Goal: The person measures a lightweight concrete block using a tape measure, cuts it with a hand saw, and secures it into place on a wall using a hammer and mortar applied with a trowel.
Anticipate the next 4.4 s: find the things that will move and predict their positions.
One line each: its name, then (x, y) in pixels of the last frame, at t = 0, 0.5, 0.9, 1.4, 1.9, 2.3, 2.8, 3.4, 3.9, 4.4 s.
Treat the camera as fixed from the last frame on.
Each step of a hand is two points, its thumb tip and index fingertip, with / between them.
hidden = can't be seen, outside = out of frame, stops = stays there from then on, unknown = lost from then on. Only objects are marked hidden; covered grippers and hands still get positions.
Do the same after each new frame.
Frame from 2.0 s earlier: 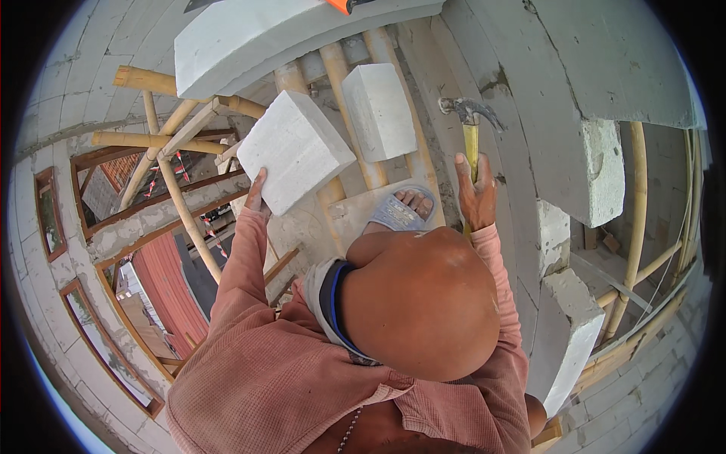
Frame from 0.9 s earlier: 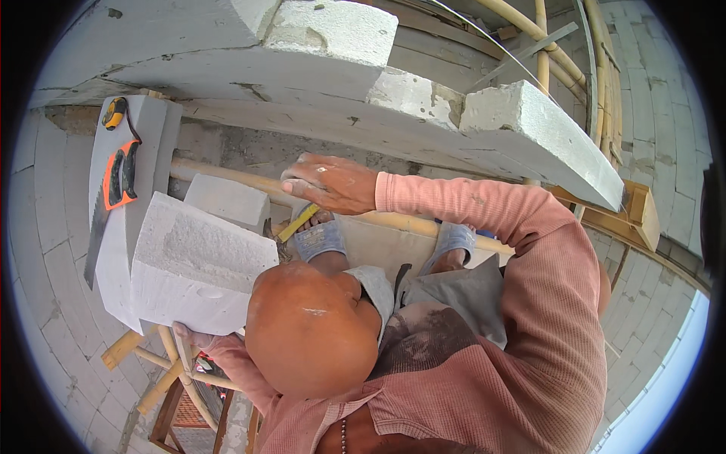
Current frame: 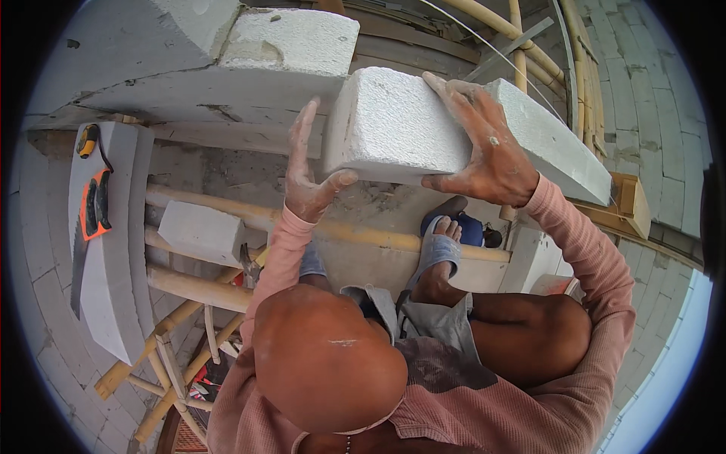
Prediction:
cut white concrete block: (397, 127) (402, 121) (398, 81) (375, 99) (503, 242) (488, 307) (476, 307) (494, 300) stops
left hand: (375, 191)/(327, 107) (330, 149)/(348, 134) (332, 113)/(347, 109) (314, 122)/(334, 132) (404, 203)/(413, 213) (401, 212)/(396, 214) (483, 241)/(437, 236) (565, 285)/(538, 264) (564, 302)/(561, 280) (558, 298)/(554, 270)
right hand: (432, 184)/(438, 79) (441, 171)/(436, 72) (419, 111)/(420, 39) (413, 139)/(419, 61) (496, 276)/(537, 214) (493, 323)/(507, 308) (492, 314)/(491, 311) (539, 352)/(543, 349) (571, 354)/(575, 354) (554, 338)/(543, 344)

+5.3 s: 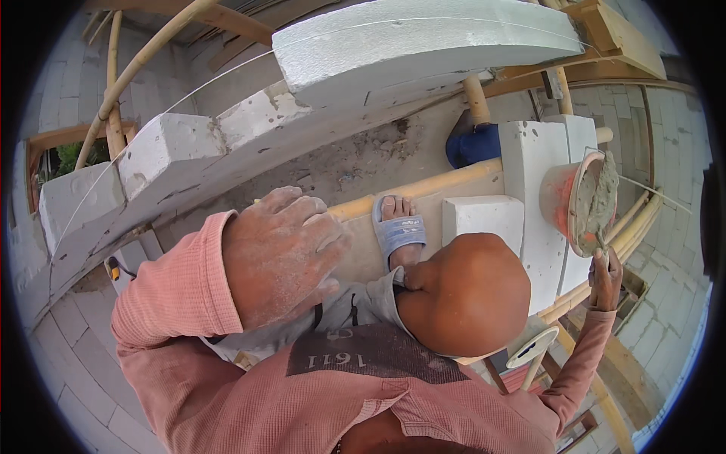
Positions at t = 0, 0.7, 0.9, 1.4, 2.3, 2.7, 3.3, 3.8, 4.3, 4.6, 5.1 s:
wooden-handled mortar trowel: (601, 221) (287, 102) (279, 106) (322, 125) (320, 125) (278, 151) (331, 135) (367, 160) (604, 244) (599, 219) (591, 244)
left hand: (326, 284)/(350, 239) (257, 336)/(257, 324) (257, 333)/(259, 319) (273, 344)/(268, 327) (267, 328)/(267, 315) (266, 342)/(267, 329) (283, 325)/(281, 301) (274, 317)/(282, 283) (291, 306)/(301, 273) (283, 284)/(292, 259) (291, 275)/(296, 250)
right hand: (598, 250)/(593, 247) (318, 138)/(313, 118) (311, 140)/(302, 117) (318, 166)/(328, 145) (339, 169)/(332, 141) (298, 201)/(288, 184) (336, 184)/(340, 158) (371, 227)/(369, 202) (597, 291)/(613, 273) (607, 246)/(615, 241) (594, 260)/(593, 259)

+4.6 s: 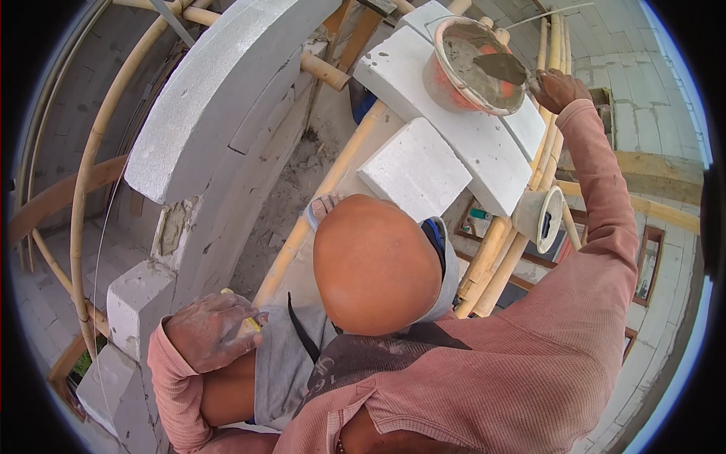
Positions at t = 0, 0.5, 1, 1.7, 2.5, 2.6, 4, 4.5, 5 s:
wooden-handled mortar trowel: (516, 74) (524, 100) (522, 85) (528, 90) (212, 226) (203, 224) (178, 294) (316, 167) (519, 81)
left hand: (257, 339)/(255, 314) (261, 327)/(257, 303) (249, 316)/(246, 294) (252, 325)/(249, 300) (278, 386)/(264, 363) (276, 386)/(262, 363) (303, 417)/(289, 392) (287, 409)/(275, 386) (264, 355)/(259, 327)
right hand: (540, 90)/(546, 80) (538, 112)/(538, 112) (525, 123)/(527, 128) (536, 124)/(536, 125) (255, 237)/(267, 224) (241, 237)/(254, 226) (223, 337)/(204, 323) (368, 204)/(349, 174) (535, 90)/(547, 88)

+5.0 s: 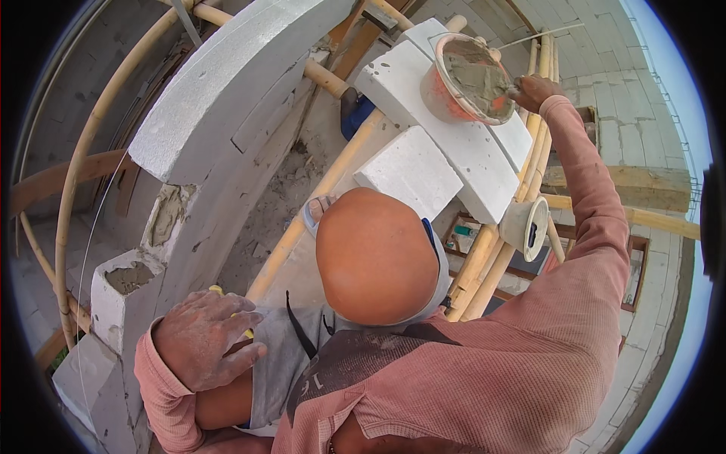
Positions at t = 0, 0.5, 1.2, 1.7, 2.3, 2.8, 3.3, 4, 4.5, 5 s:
wooden-handled mortar trowel: (495, 86) (489, 88) (478, 94) (207, 205) (190, 240) (172, 301) (136, 317) (363, 125) (495, 101) (495, 101)
left hand: (258, 356)/(252, 327) (247, 340)/(244, 313) (262, 358)/(250, 330) (278, 398)/(263, 382) (284, 411)/(273, 393) (303, 417)/(285, 401) (311, 424)/(294, 406) (278, 417)/(269, 383) (267, 279)/(266, 260) (374, 160)/(354, 169)
right hand: (510, 93)/(521, 91) (506, 119)/(511, 129) (479, 128)/(485, 127) (229, 228)/(243, 224) (218, 265)/(219, 260) (192, 358)/(196, 330) (167, 384)/(164, 340) (372, 184)/(377, 154) (472, 152)/(476, 155) (447, 169)/(434, 176)

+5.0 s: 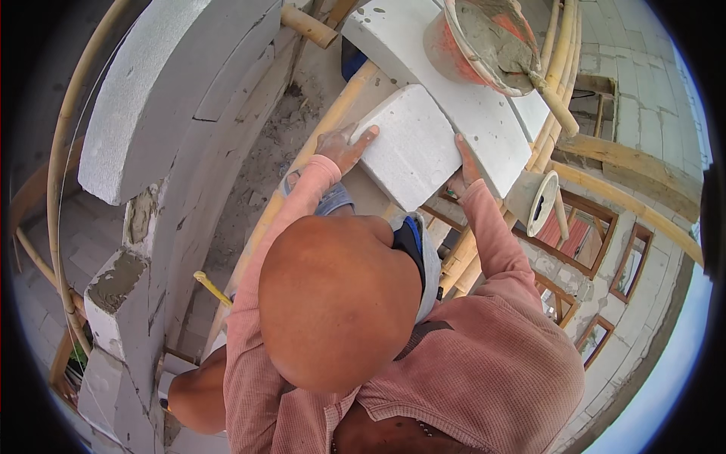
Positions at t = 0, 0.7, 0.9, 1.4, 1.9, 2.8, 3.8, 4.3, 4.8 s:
cut white concrete block: (408, 145) (376, 144) (381, 94) hidden (57, 285) (93, 239) (118, 208) (118, 217) (107, 252)
left hand: (373, 125)/(353, 130) (384, 170)/(364, 108) (372, 169)/(324, 49) (168, 273)/(172, 222) (111, 292)/(105, 246) (147, 247)/(150, 227) (163, 225)/(167, 211) (166, 230)/(167, 219) (141, 315)/(105, 299)
right hand: (460, 137)/(444, 139) (413, 180)/(428, 110) (429, 183)/(445, 51) unknown

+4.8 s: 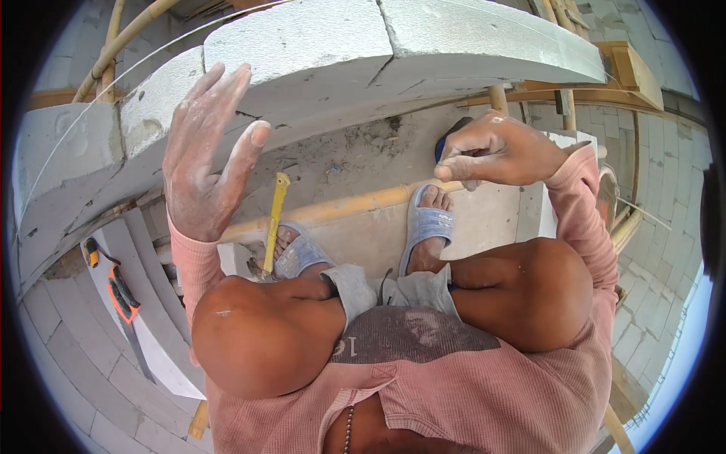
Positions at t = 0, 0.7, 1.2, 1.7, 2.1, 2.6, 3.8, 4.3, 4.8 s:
yellow-handled claw hammer: (273, 227) (273, 227) (273, 227) (272, 241) (290, 235) hidden outside outside outside
left hand: (280, 139)/(251, 77) (272, 96)/(270, 19) (250, 91)/(246, 15) (267, 99)/(249, 16) (255, 95)/(229, 20) (254, 99)/(236, 24) unknown
right hand: (437, 166)/(443, 138) (336, 98)/(342, 103) (493, 211)/(492, 209) (288, 224)/(273, 223) (322, 220)/(320, 204) unknown

